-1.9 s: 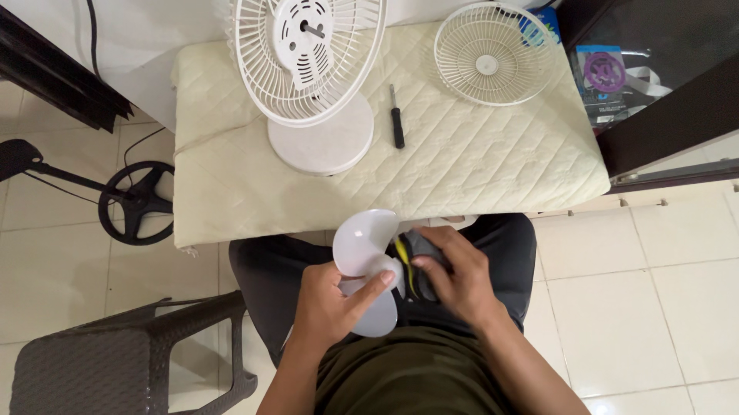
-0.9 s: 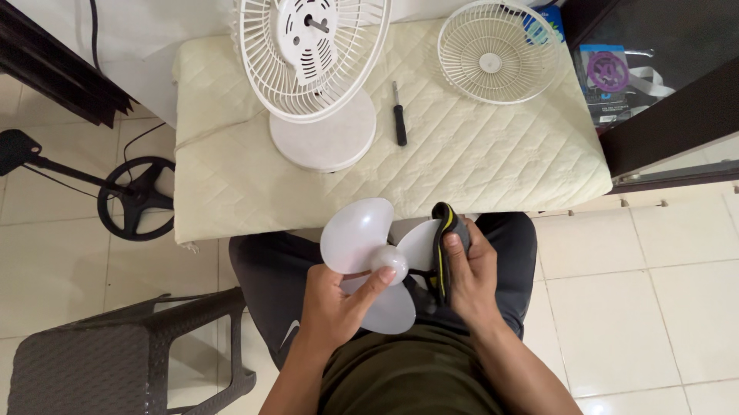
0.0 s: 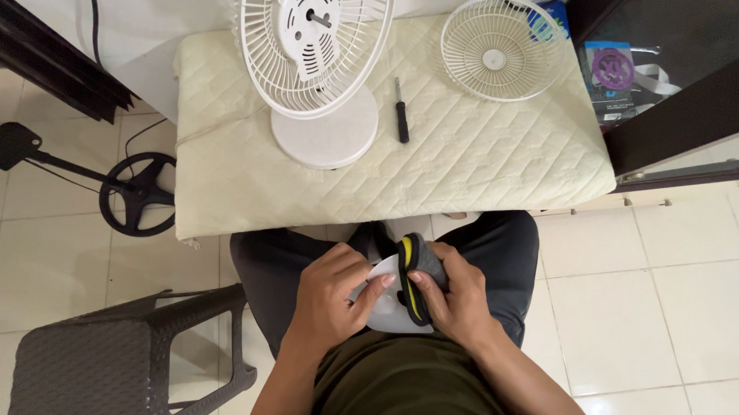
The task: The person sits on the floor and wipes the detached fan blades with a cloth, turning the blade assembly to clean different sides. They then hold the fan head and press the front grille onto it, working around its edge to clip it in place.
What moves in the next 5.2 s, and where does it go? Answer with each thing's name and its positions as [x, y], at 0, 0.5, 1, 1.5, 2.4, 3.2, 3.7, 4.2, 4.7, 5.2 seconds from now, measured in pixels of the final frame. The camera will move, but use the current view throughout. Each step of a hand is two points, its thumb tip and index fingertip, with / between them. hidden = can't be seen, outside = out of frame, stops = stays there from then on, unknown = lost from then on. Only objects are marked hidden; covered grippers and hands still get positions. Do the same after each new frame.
white three-blade fan propeller: [388, 296] [376, 277] [407, 265] [374, 243] [383, 252] [372, 261] [382, 266] [356, 255] [360, 255] [362, 264]
gray and yellow cloth: [419, 274] [423, 266] [452, 223] [465, 227] [408, 254] [413, 239] [446, 217] [451, 212] [437, 235] [401, 237]
left hand: [393, 276]/[367, 283] [367, 251]/[363, 249] [429, 345]/[407, 237] [305, 243]/[381, 217] [382, 252]/[392, 247] [367, 257]/[371, 247] [385, 264]/[388, 257] [360, 247]/[362, 243] [363, 249]/[366, 243] [370, 256]/[374, 249]
right hand: [412, 270]/[421, 252] [417, 257]/[420, 242] [453, 215]/[440, 221] [492, 203]/[462, 193] [416, 250]/[422, 218] [409, 253]/[400, 233] [456, 210]/[457, 201] [445, 227]/[457, 192] [441, 236]/[439, 217] [429, 290]/[404, 245]

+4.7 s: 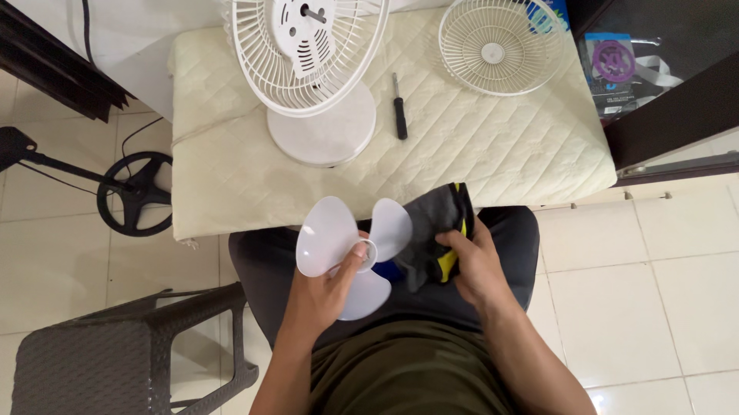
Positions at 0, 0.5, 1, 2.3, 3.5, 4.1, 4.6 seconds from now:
white three-blade fan propeller: [359, 254] [362, 262] [367, 260] [372, 272] [351, 252] [356, 265] [378, 264]
gray and yellow cloth: [436, 232] [400, 235] [413, 240] [411, 223] [390, 264] [394, 241] [410, 233]
left hand: [363, 247]/[365, 241] [370, 254]/[374, 247] [372, 252]/[379, 245] [376, 274]/[375, 263] [348, 246]/[358, 236] [360, 263]/[367, 255] [382, 262]/[383, 251]
right hand: [441, 233]/[438, 213] [429, 287]/[404, 242] [426, 272]/[414, 235] [422, 260]/[413, 216] [408, 298]/[386, 257] [394, 294]/[397, 229] [412, 240]/[422, 195]

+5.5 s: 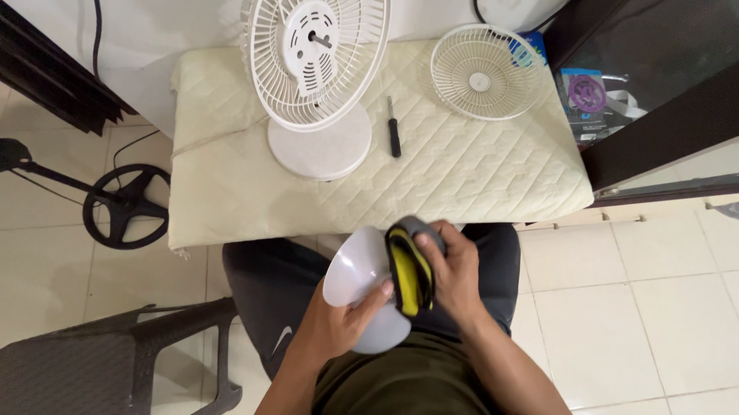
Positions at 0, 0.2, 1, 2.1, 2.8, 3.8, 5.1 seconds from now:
white three-blade fan propeller: [376, 288] [374, 277] [383, 290] [369, 276] [379, 291] [376, 292] [345, 265]
gray and yellow cloth: [413, 263] [414, 242] [438, 258] [401, 259] [410, 260] [406, 249] [419, 256]
left hand: [386, 286]/[383, 281] [380, 267]/[378, 260] [386, 285]/[390, 277] [367, 268]/[371, 266] [387, 290]/[385, 286] [380, 291]/[383, 276] [338, 258]/[346, 247]
right hand: [418, 234]/[417, 237] [422, 222]/[425, 209] [437, 239]/[434, 223] [410, 273]/[410, 241] [400, 271]/[412, 241] [409, 248]/[420, 221] [421, 259]/[434, 240]

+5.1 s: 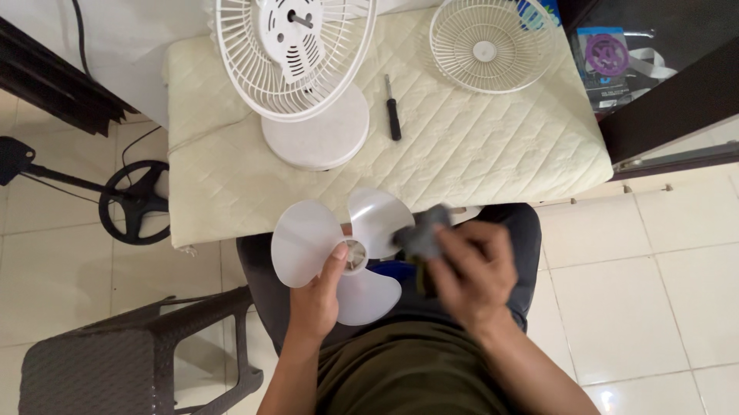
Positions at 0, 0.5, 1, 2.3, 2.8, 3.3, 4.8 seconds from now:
white three-blade fan propeller: [350, 255] [348, 259] [362, 273] [383, 284] [369, 282] [380, 281] [379, 280]
gray and yellow cloth: [424, 243] [433, 233] [409, 242] [429, 243] [410, 260] [428, 257] [421, 260]
left hand: [341, 248]/[350, 237] [344, 253]/[353, 245] [366, 270]/[369, 262] [391, 277]/[395, 271] [379, 279]/[373, 274] [391, 278]/[387, 269] [392, 277]/[385, 280]
right hand: [426, 246]/[439, 226] [437, 232]/[448, 210] [408, 245]/[414, 219] [432, 233]/[428, 218] [410, 255]/[420, 219] [438, 241]/[423, 238] [418, 256]/[422, 234]

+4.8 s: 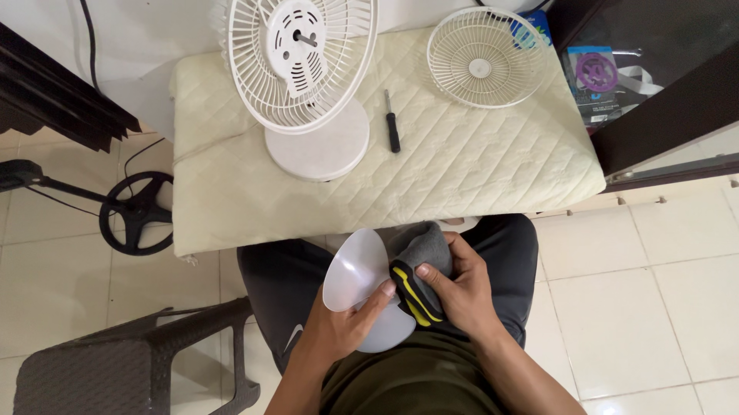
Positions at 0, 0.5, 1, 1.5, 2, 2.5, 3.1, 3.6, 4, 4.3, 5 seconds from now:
white three-blade fan propeller: [379, 289] [373, 285] [348, 267] [347, 267] [375, 252] [378, 278] [370, 281] [385, 296] [371, 288] [353, 275] [378, 299]
gray and yellow cloth: [420, 270] [436, 260] [497, 259] [486, 272] [408, 263] [423, 248] [460, 239] [412, 254] [402, 260] [399, 253] [422, 260]
left hand: [391, 286]/[384, 290] [382, 283]/[383, 272] [349, 264]/[353, 250] [348, 264]/[351, 246] [367, 341]/[358, 250] [362, 320]/[374, 251] [380, 273]/[382, 263] [391, 288]/[388, 279] [372, 275]/[374, 272] [350, 255]/[356, 252] [389, 291]/[388, 288]
right hand: [416, 266]/[421, 244] [441, 244]/[435, 237] [486, 231]/[479, 238] [470, 228]/[457, 236] [414, 280]/[413, 253] [421, 252]/[427, 223] [471, 229]/[490, 211] [425, 262]/[426, 228] [410, 266]/[407, 232] [409, 259]/[409, 223] [426, 251]/[418, 247]

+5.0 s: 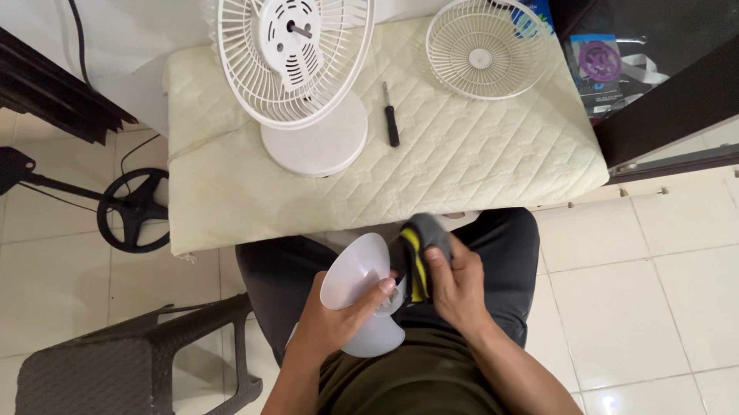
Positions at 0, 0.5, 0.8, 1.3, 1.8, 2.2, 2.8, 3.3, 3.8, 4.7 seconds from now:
white three-blade fan propeller: [379, 295] [379, 294] [383, 270] [405, 256] [392, 254] [366, 245] [382, 258] [386, 271] [389, 278] [408, 262]
gray and yellow cloth: [423, 255] [418, 252] [436, 233] [449, 211] [432, 225] [450, 225] [414, 229] [410, 237] [409, 231] [454, 232]
left hand: [389, 287]/[389, 284] [389, 280]/[384, 280] [382, 269]/[386, 262] [396, 270]/[401, 256] [393, 264]/[393, 249] [363, 254]/[368, 241] [378, 264]/[374, 241] [388, 274]/[383, 266] [389, 281]/[388, 271] [365, 285]/[387, 254]
right hand: [427, 246]/[418, 242] [413, 251]/[413, 241] [431, 231]/[434, 212] [459, 204]/[453, 197] [427, 226]/[438, 203] [455, 226]/[465, 198] [417, 241]/[427, 218] [414, 246]/[416, 224] [414, 239]/[419, 215] [457, 228]/[456, 206]

